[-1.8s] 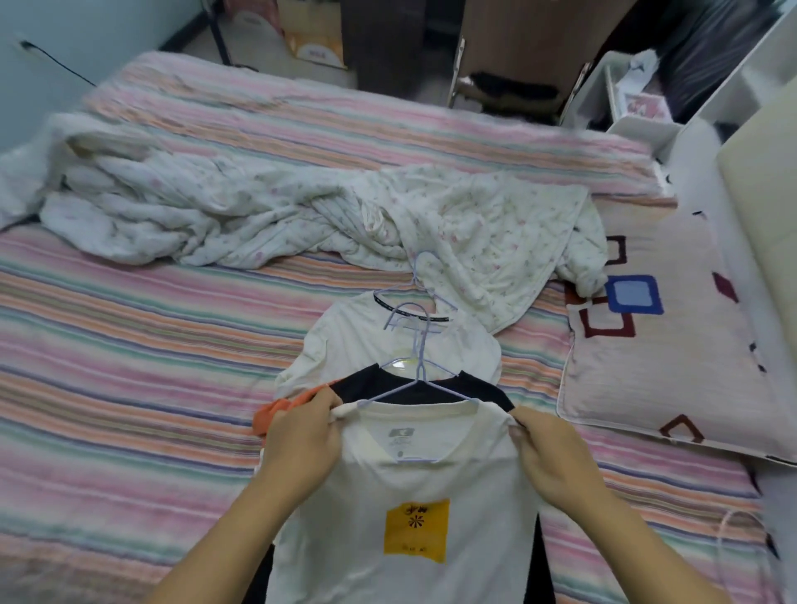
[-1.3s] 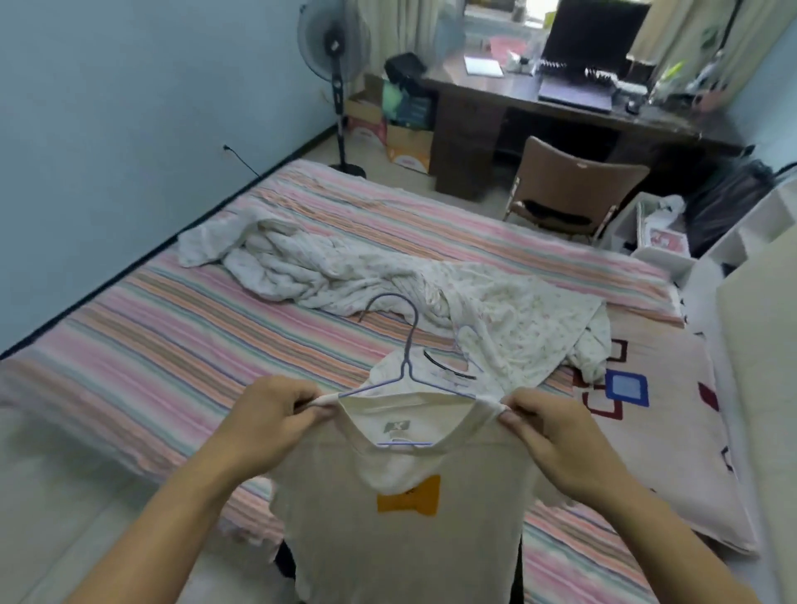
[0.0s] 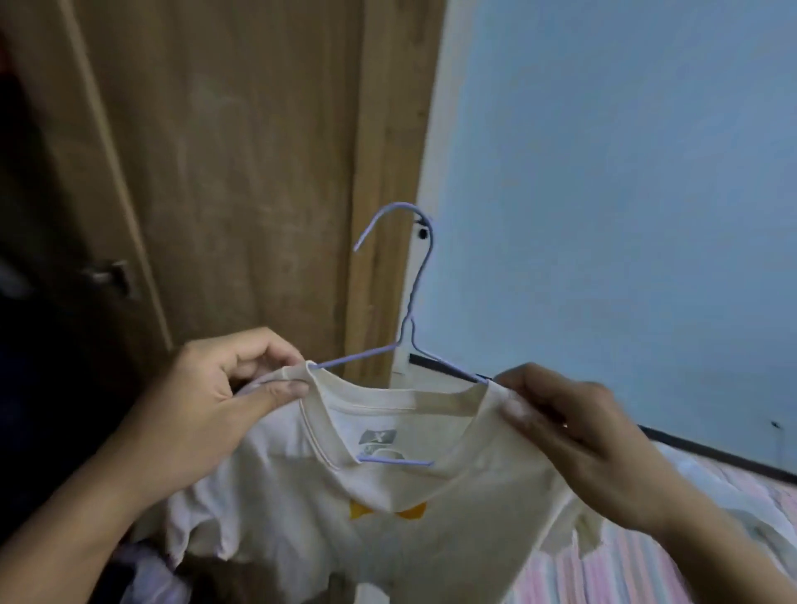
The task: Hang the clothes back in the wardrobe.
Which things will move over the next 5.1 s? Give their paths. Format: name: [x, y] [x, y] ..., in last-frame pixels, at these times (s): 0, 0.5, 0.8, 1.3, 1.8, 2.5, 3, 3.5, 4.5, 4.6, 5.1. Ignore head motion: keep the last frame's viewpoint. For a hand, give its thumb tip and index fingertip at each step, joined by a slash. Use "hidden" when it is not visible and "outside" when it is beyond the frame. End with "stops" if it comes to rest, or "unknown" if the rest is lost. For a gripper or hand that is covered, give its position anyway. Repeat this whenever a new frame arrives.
white T-shirt with yellow print on hanger: [386, 511] outside hidden hidden hidden hidden hidden hidden hidden hidden hidden
left hand: [311, 391]/[311, 374] outside unknown
right hand: [507, 396]/[496, 406] [138, 455]/[208, 468] outside unknown

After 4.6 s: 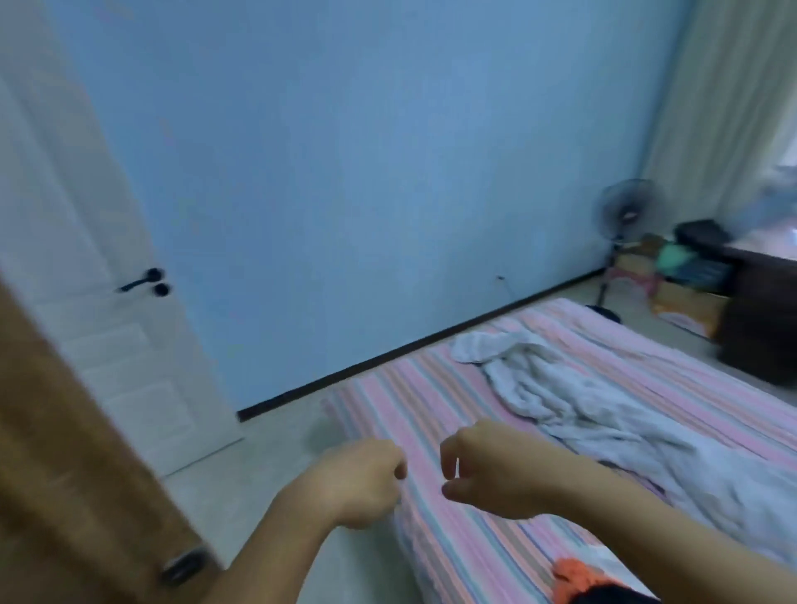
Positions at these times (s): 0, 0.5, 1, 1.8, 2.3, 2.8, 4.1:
black ANTA T-shirt on hanger: [613, 597] [613, 597] [613, 597] outside outside outside [577, 538]
left hand: [391, 475]/[407, 466] [588, 480]/[596, 467] [789, 578]/[791, 566] outside outside outside [492, 413]/[503, 415]
right hand: [439, 482]/[444, 473] [634, 530]/[641, 531] outside outside outside outside [740, 463]/[730, 469]

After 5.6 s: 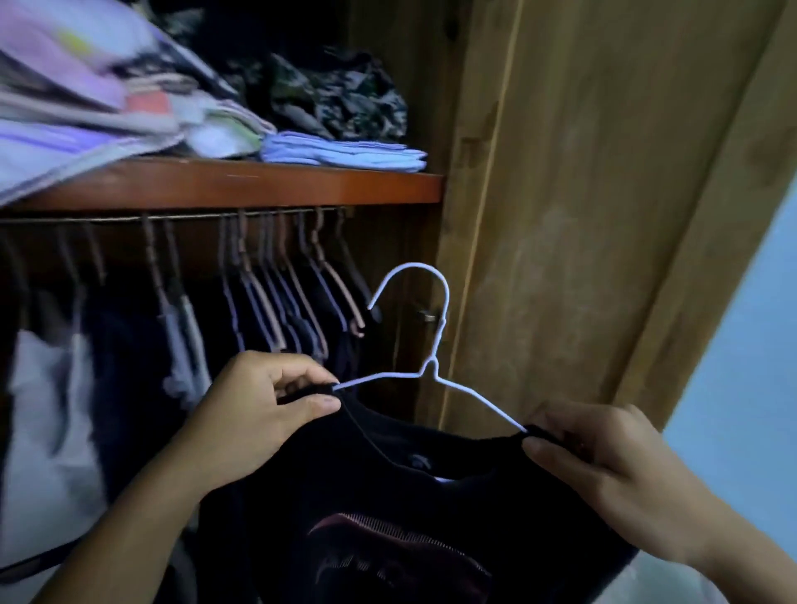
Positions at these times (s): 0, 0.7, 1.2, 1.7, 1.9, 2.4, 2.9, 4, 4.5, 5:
black ANTA T-shirt on hanger: [411, 529] outside outside outside outside outside outside hidden hidden hidden
left hand: [341, 399]/[347, 390] outside outside outside outside outside [50, 416]/[37, 397] [551, 473]/[545, 465] outside outside
right hand: [526, 437]/[550, 460] [152, 488]/[205, 499] outside/[10, 494] outside outside outside [88, 425]/[114, 416] [557, 474]/[559, 483] outside unknown

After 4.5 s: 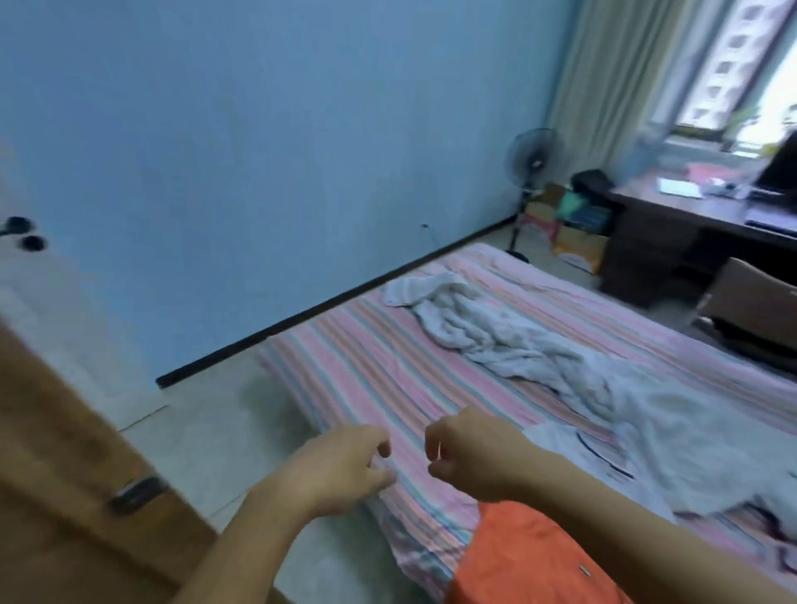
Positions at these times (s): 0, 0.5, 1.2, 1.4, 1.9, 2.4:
orange T-shirt on hanger: [529, 560] [529, 560] [529, 560] [560, 570] [546, 589] [563, 563]
left hand: [400, 465]/[392, 449] [570, 419]/[559, 409] [573, 451]/[569, 447] [555, 461]/[552, 455] [533, 480]/[536, 477] [538, 456]/[543, 456]
right hand: [425, 460]/[424, 449] [654, 446]/[646, 442] [656, 485]/[650, 485] [644, 515]/[648, 513] [625, 546]/[637, 540] [675, 536]/[673, 524]

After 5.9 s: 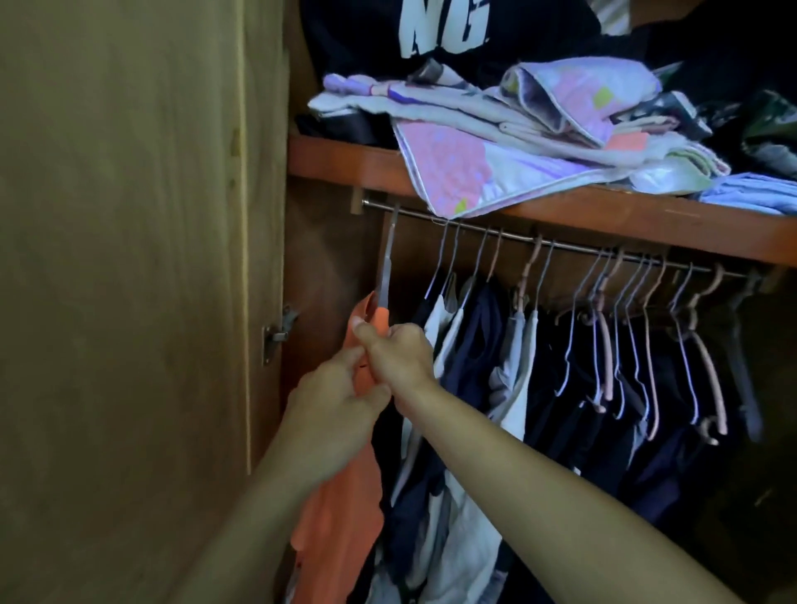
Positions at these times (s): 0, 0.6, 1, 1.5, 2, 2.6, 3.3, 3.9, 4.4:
orange T-shirt on hanger: [342, 498] [364, 404] [369, 408] [364, 428] [386, 387] hidden hidden hidden hidden
left hand: [385, 387]/[388, 356] [366, 320]/[376, 304] [385, 326]/[398, 318] [399, 333]/[397, 306] [531, 463]/[516, 434] outside unknown
right hand: [354, 315]/[364, 352] [387, 330]/[394, 340] [393, 354]/[401, 353] [417, 369]/[422, 359] [568, 453]/[579, 453] outside unknown

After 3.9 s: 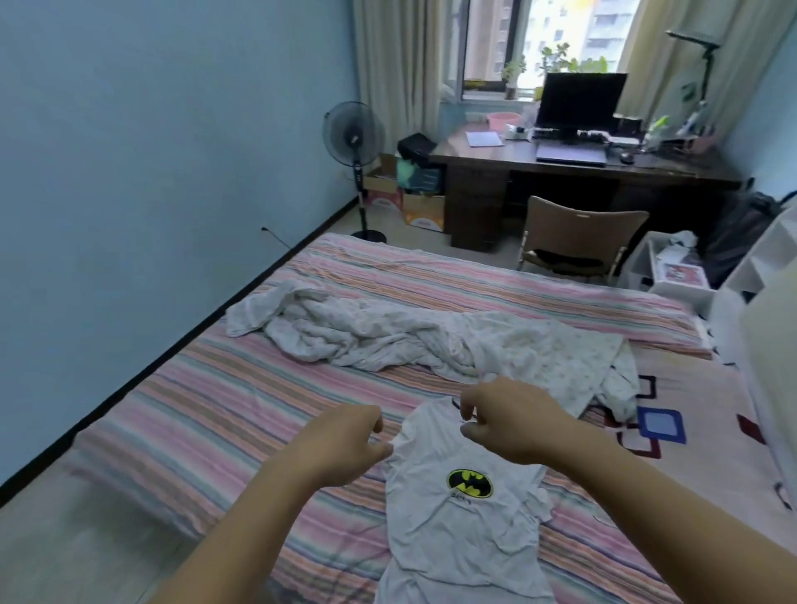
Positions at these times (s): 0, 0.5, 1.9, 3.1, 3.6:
white Batman T-shirt on hanger: [463, 504] [463, 504] [466, 498] [195, 513] outside
left hand: [394, 439]/[381, 424] [448, 381]/[441, 377] [427, 399]/[421, 398] unknown
right hand: [458, 417]/[463, 409] [535, 396]/[537, 397] [512, 407]/[514, 410] outside unknown

